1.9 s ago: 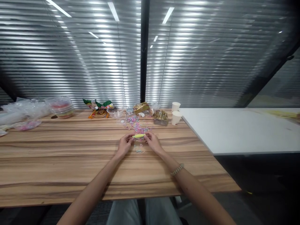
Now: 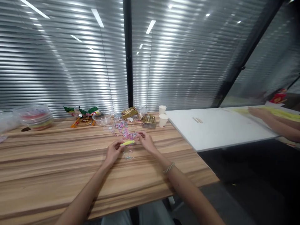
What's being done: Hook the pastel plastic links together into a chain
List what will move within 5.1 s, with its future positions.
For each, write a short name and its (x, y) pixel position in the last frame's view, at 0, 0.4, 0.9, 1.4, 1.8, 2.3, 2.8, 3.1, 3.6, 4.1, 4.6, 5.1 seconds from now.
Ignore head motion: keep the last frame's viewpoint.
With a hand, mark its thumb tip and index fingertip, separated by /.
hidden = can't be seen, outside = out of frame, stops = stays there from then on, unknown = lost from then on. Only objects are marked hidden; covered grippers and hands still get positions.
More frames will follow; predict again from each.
yellow folded strip: (128, 143) (128, 140) (140, 134) (141, 132) (136, 133) (121, 140) outside stops
beige folded strip: (197, 120) (197, 120) (197, 120) (193, 121) (189, 122) (158, 130) (140, 137) (136, 142) (134, 148) (130, 145) (142, 135) (142, 136)
left hand: (126, 146)/(125, 143) (125, 144)/(124, 143) (129, 143)/(128, 144) (129, 142)/(128, 143) (129, 143)/(128, 142) (120, 141)/(119, 139) unknown
right hand: (138, 134)/(137, 134) (178, 124)/(177, 124) (199, 126)/(202, 123) unknown

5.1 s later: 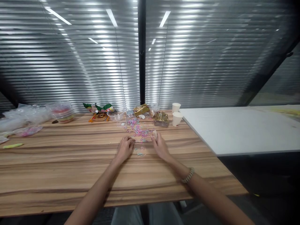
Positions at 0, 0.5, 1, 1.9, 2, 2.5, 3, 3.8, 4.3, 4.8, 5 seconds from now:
beige folded strip: (155, 134) (155, 134) (151, 141) (149, 144) (148, 144) (149, 143) (149, 142) (146, 145) (145, 147) (144, 145) (143, 145)
small pink plastic link: hidden (135, 144) (137, 142) (143, 144) (143, 143) (145, 146) (145, 143) (143, 146) (143, 146) hidden hidden
left hand: (134, 143)/(136, 142) (136, 144)/(136, 145) (138, 141)/(137, 143) (143, 144)/(144, 146) (144, 145)/(144, 146) (146, 147)/(146, 149) (144, 144)/(146, 146) (143, 146)/(145, 143) (143, 146)/(144, 144) (144, 146)/(143, 143) (144, 147)/(143, 142)
right hand: (153, 137)/(153, 137) (152, 137)/(152, 136) (146, 143)/(145, 142) (145, 145)/(147, 148) (145, 146)/(147, 149) (146, 145)/(146, 146) (145, 143)/(145, 145) (145, 149)/(143, 145) (144, 151)/(143, 146) (149, 148)/(144, 145) (149, 148)/(144, 144)

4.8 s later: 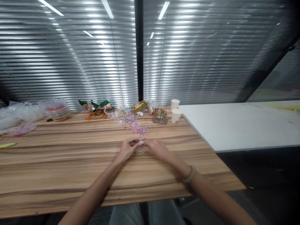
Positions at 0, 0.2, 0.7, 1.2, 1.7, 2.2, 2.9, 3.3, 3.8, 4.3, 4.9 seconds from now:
beige folded strip: (142, 142) (141, 142) (140, 143) (143, 139) (139, 142) (138, 147) (147, 139) (150, 137) (146, 142) (146, 140) (145, 140)
left hand: (142, 144)/(141, 141) (142, 145)/(141, 139) (143, 145)/(142, 141) (143, 145)/(143, 147) (139, 139)/(139, 142) (139, 139)/(138, 138) (141, 142)/(140, 142) (141, 144)/(140, 144) (141, 143)/(140, 144) (142, 142)/(141, 143) (142, 147)/(145, 146)
right hand: (147, 145)/(142, 143) (146, 145)/(142, 142) (145, 146)/(141, 144) (144, 137)/(142, 143) (145, 145)/(142, 144) (143, 148)/(141, 147) (144, 139)/(145, 141) (149, 133)/(148, 138) (142, 144)/(144, 144) (142, 142)/(144, 145) (144, 140)/(144, 143)

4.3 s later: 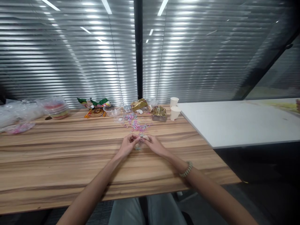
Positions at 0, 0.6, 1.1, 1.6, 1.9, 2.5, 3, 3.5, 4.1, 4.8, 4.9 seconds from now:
beige folded strip: (145, 137) (144, 137) (143, 136) (141, 139) (143, 144) (142, 142) (143, 138) (143, 139) (144, 136) (140, 139) (140, 138)
small pink plastic link: (141, 137) (143, 142) (137, 136) (140, 141) (142, 145) (141, 142) (141, 140) hidden hidden (137, 137) (138, 137)
left hand: (141, 139)/(140, 140) (142, 143)/(144, 143) (138, 136)/(139, 138) (142, 142)/(142, 136) (144, 146)/(145, 142) (141, 142)/(141, 142) (142, 141)/(144, 144) (141, 139)/(141, 144) (144, 142)/(145, 144) (139, 137)/(138, 140) (140, 138)/(140, 141)
right hand: (142, 139)/(143, 142) (143, 137)/(143, 140) (144, 136)/(142, 139) (143, 138)/(142, 144) (142, 144)/(143, 151) (143, 144)/(139, 144) (145, 136)/(144, 141) (146, 135)/(145, 140) (146, 134)/(146, 141) (146, 141)/(144, 142) (146, 140)/(144, 142)

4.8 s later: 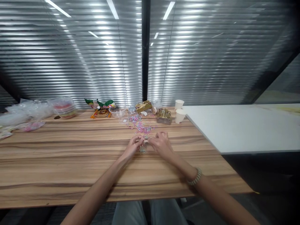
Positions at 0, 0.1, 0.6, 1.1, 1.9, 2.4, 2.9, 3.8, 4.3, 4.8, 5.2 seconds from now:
left hand: (144, 138)/(143, 142) (145, 140)/(145, 142) (141, 138)/(141, 133) (144, 139)/(142, 136) (143, 139)/(143, 136) (144, 139)/(143, 138) (144, 140)/(143, 138) (146, 142)/(146, 138) (146, 142)/(146, 140) (147, 143)/(147, 143) (147, 144)/(148, 143)
right hand: (151, 142)/(149, 144) (151, 142)/(149, 144) (150, 138)/(150, 146) (150, 138)/(147, 137) (150, 138)/(150, 135) (151, 138)/(149, 135) (150, 138)/(149, 135) (149, 140)/(148, 137) (148, 142)/(146, 140) (149, 143)/(147, 144) (149, 144)/(147, 144)

